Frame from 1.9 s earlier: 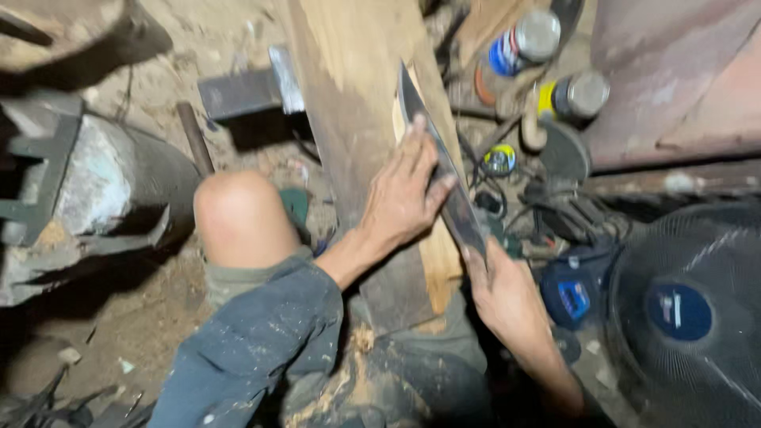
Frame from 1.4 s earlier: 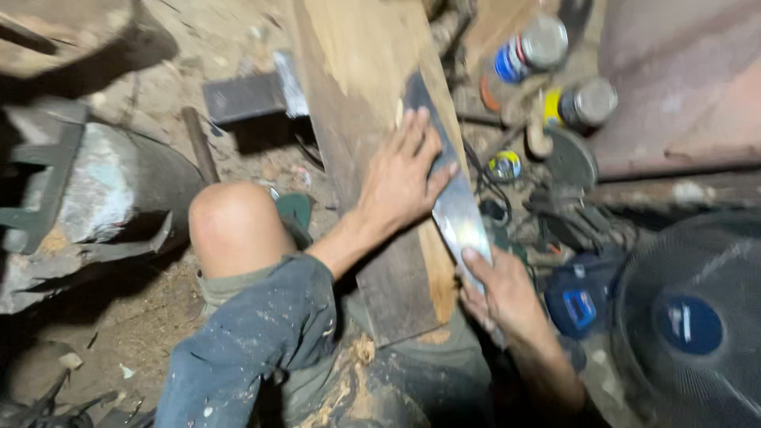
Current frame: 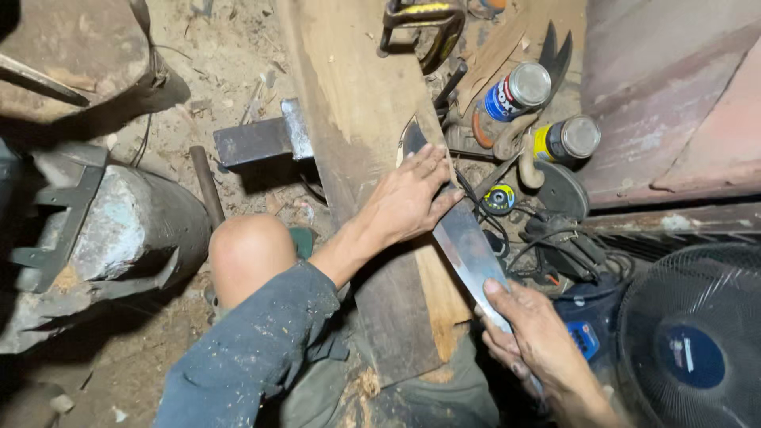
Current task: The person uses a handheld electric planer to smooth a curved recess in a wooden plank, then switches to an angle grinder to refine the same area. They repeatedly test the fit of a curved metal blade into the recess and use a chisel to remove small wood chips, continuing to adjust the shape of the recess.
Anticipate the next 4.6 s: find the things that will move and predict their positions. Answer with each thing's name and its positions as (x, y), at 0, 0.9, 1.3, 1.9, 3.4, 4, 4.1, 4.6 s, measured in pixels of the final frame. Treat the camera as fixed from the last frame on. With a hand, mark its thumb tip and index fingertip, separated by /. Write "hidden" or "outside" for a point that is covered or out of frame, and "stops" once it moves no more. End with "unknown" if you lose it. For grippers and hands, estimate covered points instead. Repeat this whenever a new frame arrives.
large curved steel blade: (459, 232) (441, 213) (445, 246) (440, 234) (524, 206) (477, 209) (490, 201) (541, 220)
left hand: (460, 175)/(451, 142) (446, 192)/(437, 149) (450, 225)/(446, 194) (434, 196)/(436, 180) (455, 246)/(467, 231) (454, 242)/(458, 232) (457, 245)/(462, 234) (474, 283)/(474, 270)
right hand: (482, 266)/(474, 291) (465, 316)/(458, 329) (461, 344)/(454, 362) (459, 348)/(450, 356) (516, 304)/(524, 302) (485, 297)/(495, 293) (491, 301)/(502, 300) (523, 308)/(525, 305)

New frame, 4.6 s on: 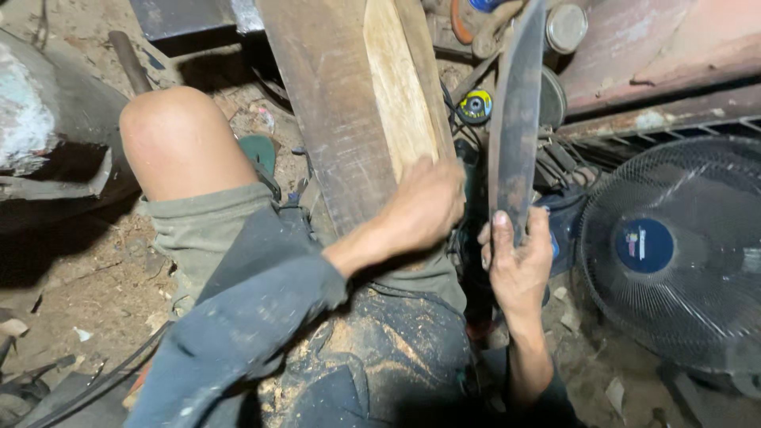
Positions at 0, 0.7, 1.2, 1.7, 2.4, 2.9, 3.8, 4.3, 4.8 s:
large curved steel blade: (517, 119) (435, 173) (424, 191) (442, 142) (554, 138) (471, 144) (442, 150) (420, 156) (412, 104)
left hand: (449, 196)/(449, 183) (430, 225)/(429, 196) (426, 234)/(420, 191) (411, 196)/(408, 172) (446, 227)/(455, 210) (444, 224)/(456, 204) (422, 215)/(427, 186) (423, 179)/(417, 144) (412, 106)/(405, 63)
right hand: (499, 214)/(501, 212) (459, 237)/(449, 241) (445, 289)/(426, 289) (479, 255)/(465, 273) (549, 241)/(528, 259) (492, 255)/(491, 257) (474, 260)/(466, 272) (442, 251)/(433, 262) (438, 227)/(431, 245)

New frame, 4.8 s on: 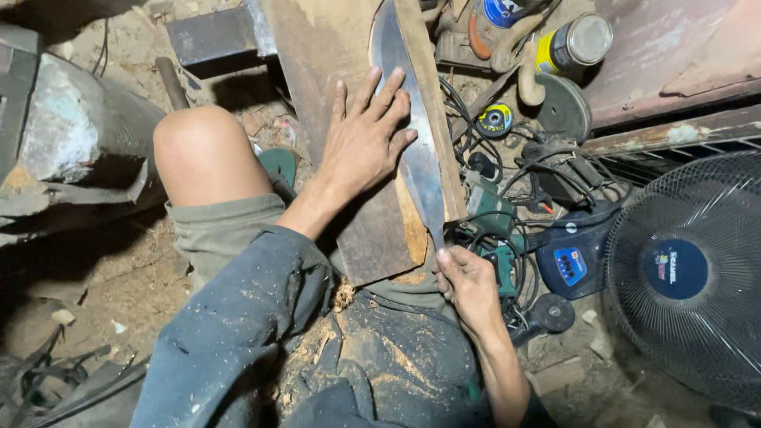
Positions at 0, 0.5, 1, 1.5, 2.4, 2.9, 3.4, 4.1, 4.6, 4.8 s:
large curved steel blade: (413, 131) (414, 134) (414, 133) (414, 130) (353, 158) (380, 151) (339, 156) (347, 207) (362, 172) (333, 165)
left hand: (412, 133)/(406, 93) (411, 136)/(405, 103) (413, 139)/(406, 102) (411, 136)/(403, 100) (330, 118)/(333, 107) (361, 137)/(359, 117) (321, 117)/(319, 101) (328, 222)/(323, 211) (340, 157)/(338, 152) (322, 141)/(317, 136)
right hand: (439, 248)/(434, 266) (434, 250)/(429, 271) (441, 247)/(435, 268) (439, 242)/(433, 263) (388, 290)/(383, 299) (420, 270)/(406, 285) (510, 263)/(496, 274) (478, 262)/(468, 258) (369, 289)/(374, 264) (370, 290)/(372, 273)

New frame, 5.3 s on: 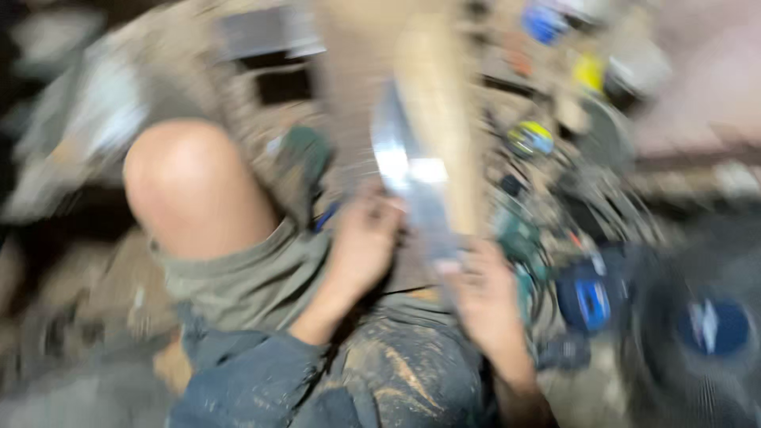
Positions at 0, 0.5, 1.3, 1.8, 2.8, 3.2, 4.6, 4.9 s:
large curved steel blade: (416, 190) (429, 138) (468, 114) (496, 107) (514, 157) (512, 161) (282, 2) outside
left hand: (393, 202)/(392, 193) (380, 284)/(377, 277) (403, 267)/(403, 264) (397, 217)/(364, 198) (402, 156)/(373, 149) (400, 153)/(378, 145) outside (270, 13)/(260, 0)
right hand: (442, 262)/(449, 246) (484, 213)/(496, 197) (493, 204)/(508, 192) (491, 222)/(499, 216) (507, 247)/(524, 242) (502, 247)/(516, 246) (530, 214)/(532, 210) (523, 186)/(523, 184)

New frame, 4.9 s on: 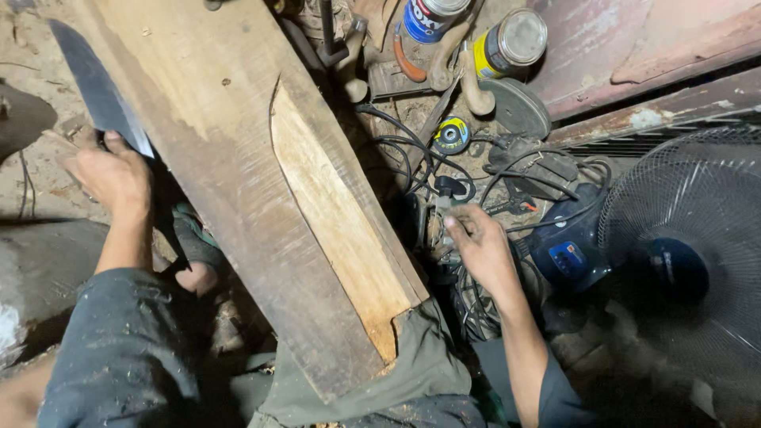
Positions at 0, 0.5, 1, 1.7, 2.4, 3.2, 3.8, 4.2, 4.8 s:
large curved steel blade: (117, 113) (127, 109) (95, 309) stops
small orange-handled carving chisel: (404, 58) (405, 52) (408, 65) (361, 305) (358, 304) (362, 312) (379, 323) (347, 322) (362, 298)
left hand: (114, 137)/(96, 128) (187, 163)/(157, 156) (278, 168)/(228, 147) (288, 182)/(253, 160) (382, 193)/(363, 165) (378, 191)/(362, 164) (372, 195)/(357, 163) (369, 195)/(358, 168) (373, 189)/(360, 164)
right hand: (448, 221)/(448, 215) (412, 70)/(420, 49) (410, 73)/(418, 67) (393, 281)/(408, 272) (395, 280)/(402, 267) (400, 290)/(407, 279) (413, 302)/(422, 292) (394, 304)/(404, 279) (398, 277)/(407, 266)

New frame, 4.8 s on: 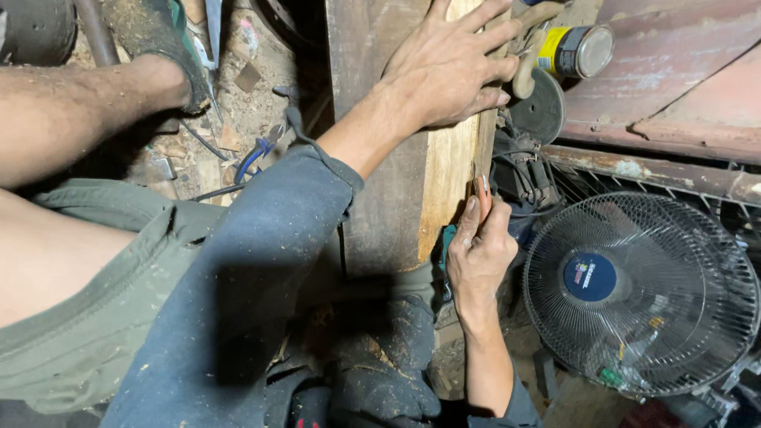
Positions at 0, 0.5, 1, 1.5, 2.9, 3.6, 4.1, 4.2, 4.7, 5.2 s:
small orange-handled carving chisel: (484, 199) (481, 208) (484, 210) (511, 227) (479, 209) (493, 211) (487, 202) (493, 205) (501, 259) (496, 235)
left hand: (502, 105)/(505, 72) (503, 106)/(502, 73) (507, 103)/(509, 67) (499, 101)/(504, 72) (499, 100)/(501, 69) (504, 106)/(508, 73) (500, 102)/(510, 61) (497, 102)/(513, 51) (435, 204)/(467, 162) (433, 281)/(445, 256)
right hand: (476, 200)/(482, 195) (473, 212)/(480, 207) (476, 222)/(481, 217) (497, 217)/(503, 208) (470, 215)/(475, 204) (486, 212)/(489, 197) (477, 207)/(484, 192) (480, 208)/(480, 193) (484, 255)/(495, 243) (489, 251)/(488, 235)

